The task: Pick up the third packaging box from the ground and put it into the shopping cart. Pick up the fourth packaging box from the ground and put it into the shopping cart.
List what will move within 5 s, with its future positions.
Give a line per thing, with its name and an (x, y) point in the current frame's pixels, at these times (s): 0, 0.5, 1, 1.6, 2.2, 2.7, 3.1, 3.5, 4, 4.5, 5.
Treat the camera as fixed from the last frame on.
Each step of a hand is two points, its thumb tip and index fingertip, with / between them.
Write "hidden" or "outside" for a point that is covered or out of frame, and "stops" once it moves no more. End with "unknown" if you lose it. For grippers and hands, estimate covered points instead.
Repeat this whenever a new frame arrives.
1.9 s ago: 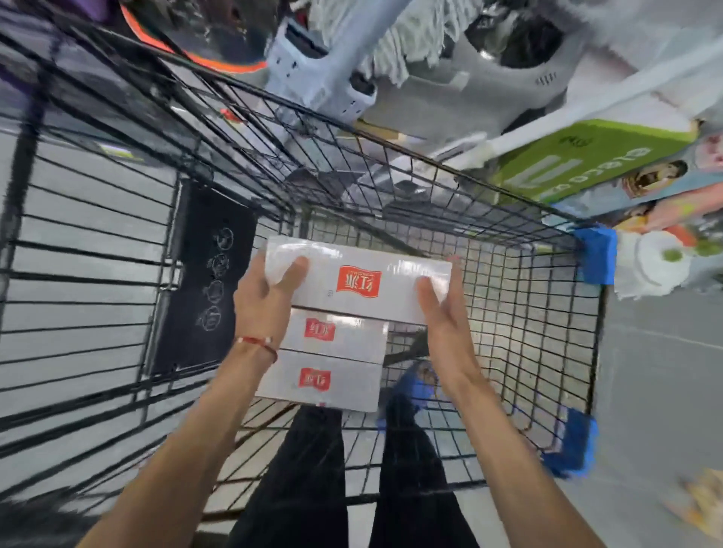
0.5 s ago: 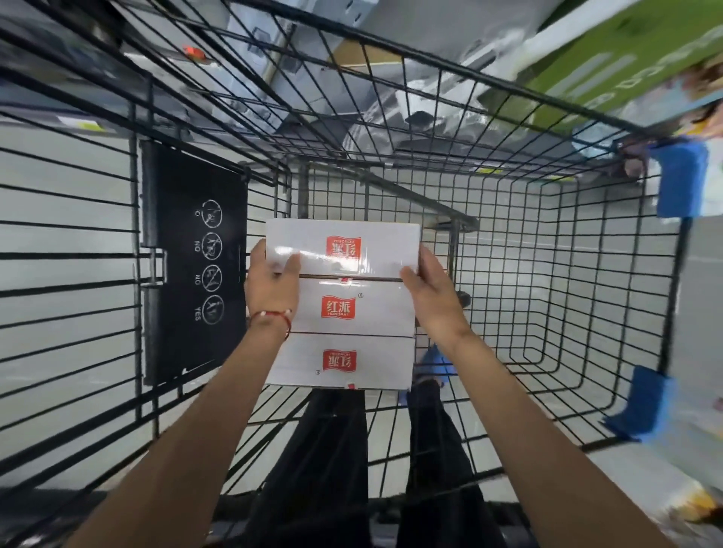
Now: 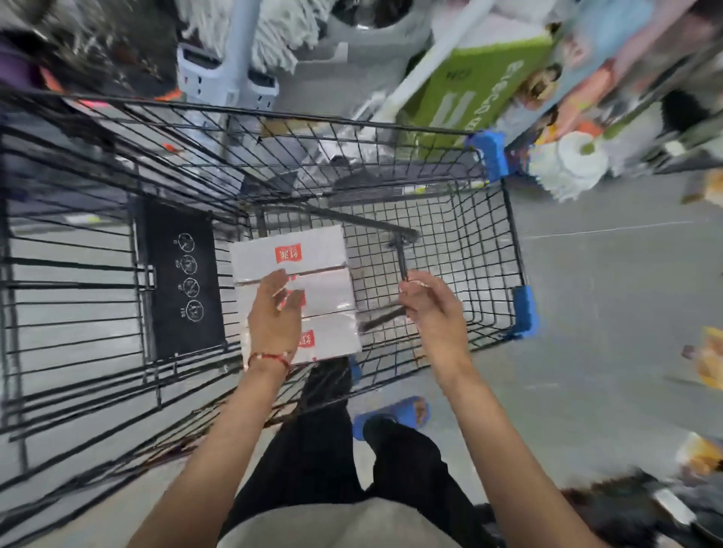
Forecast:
yellow and white snack box: hidden (711, 357) (711, 357) (711, 357) (711, 357) (711, 357) (711, 357) (711, 357) (716, 358) outside outside
left hand: (299, 294)/(289, 272) (479, 382)/(506, 370) outside outside outside outside outside outside (713, 336)/(703, 331) outside outside
right hand: (408, 291)/(406, 276) (587, 415)/(585, 395) outside outside outside outside outside outside (707, 370)/(698, 380) outside outside

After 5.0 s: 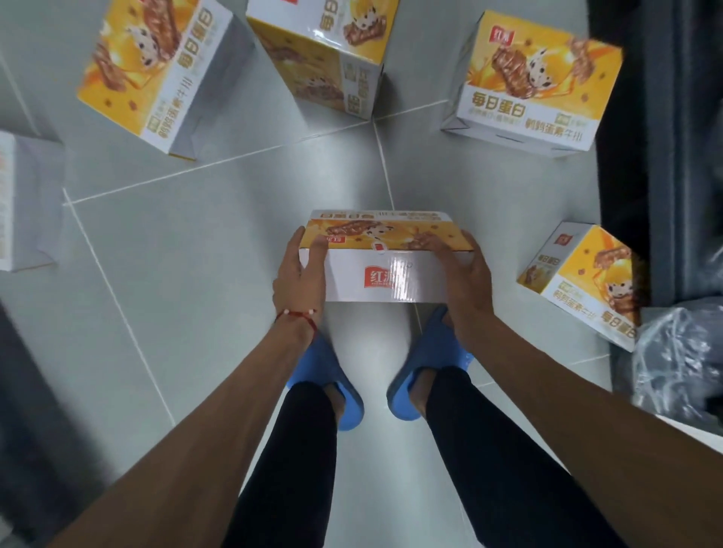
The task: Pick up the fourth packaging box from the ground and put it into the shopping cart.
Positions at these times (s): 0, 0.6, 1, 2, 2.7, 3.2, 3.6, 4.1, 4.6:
yellow and white snack box: (386, 255) outside hidden hidden hidden hidden hidden hidden hidden
right hand: (429, 234)/(442, 228) outside/(548, 431) unknown

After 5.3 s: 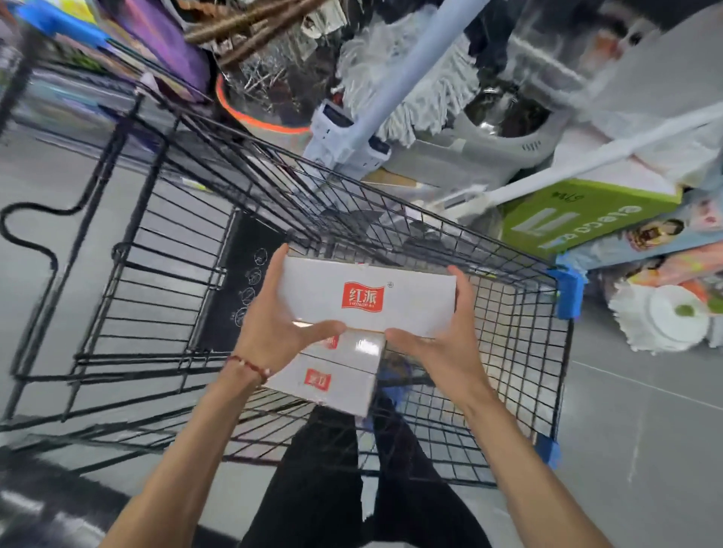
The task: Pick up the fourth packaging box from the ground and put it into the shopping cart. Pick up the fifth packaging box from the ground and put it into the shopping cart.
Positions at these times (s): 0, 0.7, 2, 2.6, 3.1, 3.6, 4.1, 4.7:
yellow and white snack box: (366, 296) (353, 248) (352, 256) (352, 256) (352, 256) hidden hidden hidden
left hand: (343, 328)/(287, 244) (332, 264)/(304, 203) (325, 293)/(316, 263) outside outside outside outside outside
right hand: (384, 340)/(447, 265) (360, 277)/(416, 237) (398, 318)/(403, 306) outside outside outside outside outside

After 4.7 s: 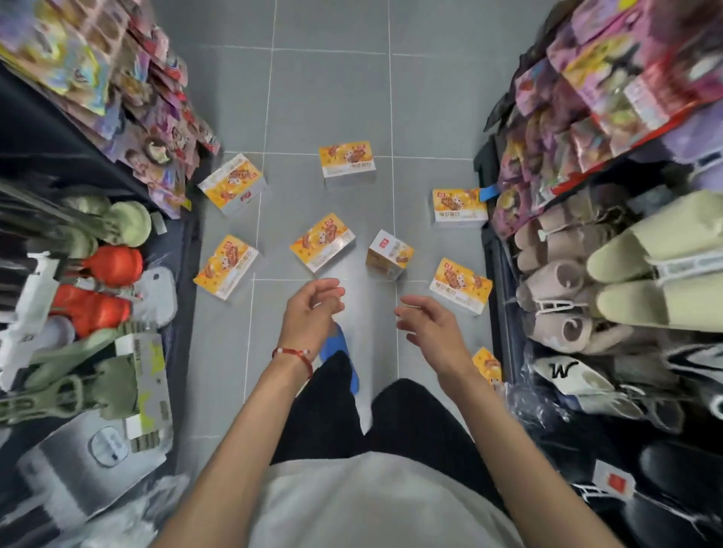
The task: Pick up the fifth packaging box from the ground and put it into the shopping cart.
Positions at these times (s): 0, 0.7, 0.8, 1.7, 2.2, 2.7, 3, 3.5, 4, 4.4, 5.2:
yellow and white snack box: (389, 255) (389, 255) (389, 255) (397, 238) (396, 249) (382, 244) (372, 233) (357, 230) (339, 326) outside outside
left hand: (334, 300)/(340, 283) (366, 257)/(368, 251) (370, 260)/(370, 258) (380, 245)/(376, 253) (383, 238)/(372, 246) (358, 219)/(352, 236) (342, 206)/(328, 227) (311, 210)/(290, 243) (262, 388)/(272, 385) outside outside
right hand: (403, 307)/(400, 298) (403, 255)/(397, 252) (398, 257)/(394, 252) (405, 227)/(412, 213) (406, 232)/(415, 229) (387, 221)/(402, 225) (379, 201)/(399, 209) (368, 175)/(384, 187) (310, 259)/(328, 249) outside/(271, 533) outside

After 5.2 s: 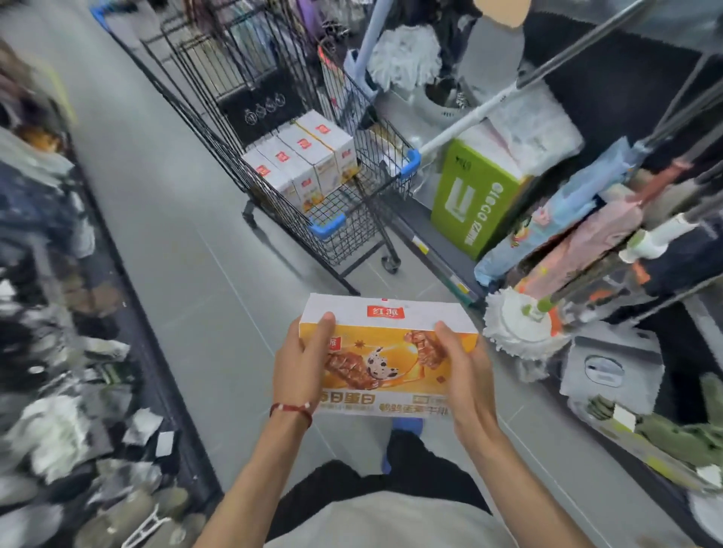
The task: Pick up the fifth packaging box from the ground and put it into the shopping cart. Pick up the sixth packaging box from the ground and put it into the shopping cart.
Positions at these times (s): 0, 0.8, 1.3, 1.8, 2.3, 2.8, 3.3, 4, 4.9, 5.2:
yellow and white snack box: (386, 354) (243, 151) (238, 90) (284, 103) (300, 160) (303, 182) (300, 166) (283, 160) hidden hidden
left hand: (330, 312)/(325, 317) (217, 162)/(209, 142) (218, 103)/(218, 89) (266, 117)/(272, 98) (287, 174)/(287, 159) (285, 187)/(292, 180) (289, 165)/(294, 165) (312, 208)/(323, 211) (521, 502)/(539, 526) outside
right hand: (440, 323)/(440, 321) (298, 177)/(314, 166) (282, 130)/(310, 125) (305, 152)/(339, 144) (308, 189)/(344, 191) (313, 205)/(343, 215) (318, 192)/(341, 200) (297, 261)/(311, 258) outside outside

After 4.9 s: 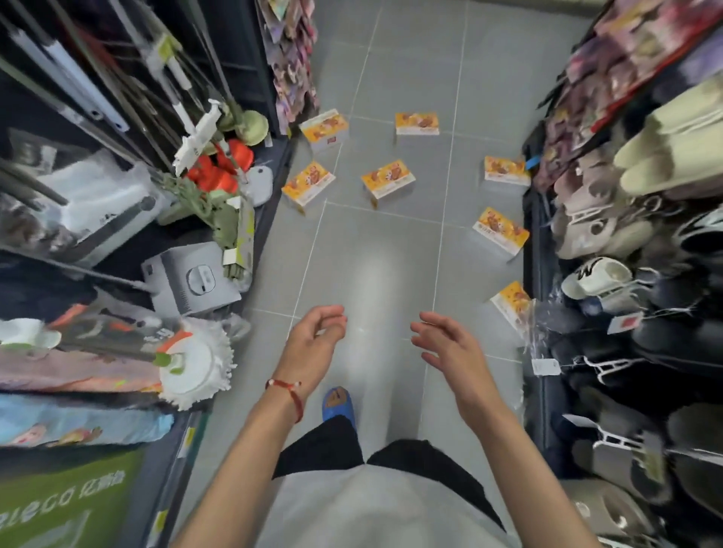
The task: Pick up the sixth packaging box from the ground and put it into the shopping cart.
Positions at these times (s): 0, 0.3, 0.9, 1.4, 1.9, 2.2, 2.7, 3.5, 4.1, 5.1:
yellow and white snack box: (387, 181) (387, 181) (387, 181) (387, 181) (387, 181) (387, 181) (388, 182) (388, 133) (365, 39) (388, 70)
left hand: (343, 328)/(348, 311) (359, 219)/(363, 208) (393, 69)/(398, 64) (378, 53)/(380, 53) (379, 109)/(379, 111) (379, 136)/(380, 147) (367, 165)/(365, 183) (366, 123)/(356, 132) (348, 43)/(326, 46) (403, 70)/(384, 103)
right hand: (420, 331)/(417, 318) (425, 227)/(422, 220) (443, 68)/(438, 69) (421, 46)/(417, 52) (416, 91)/(414, 86) (409, 133)/(407, 131) (394, 160)/(398, 169) (398, 113)/(400, 110) (387, 17)/(380, 7) (387, 41)/(351, 28)

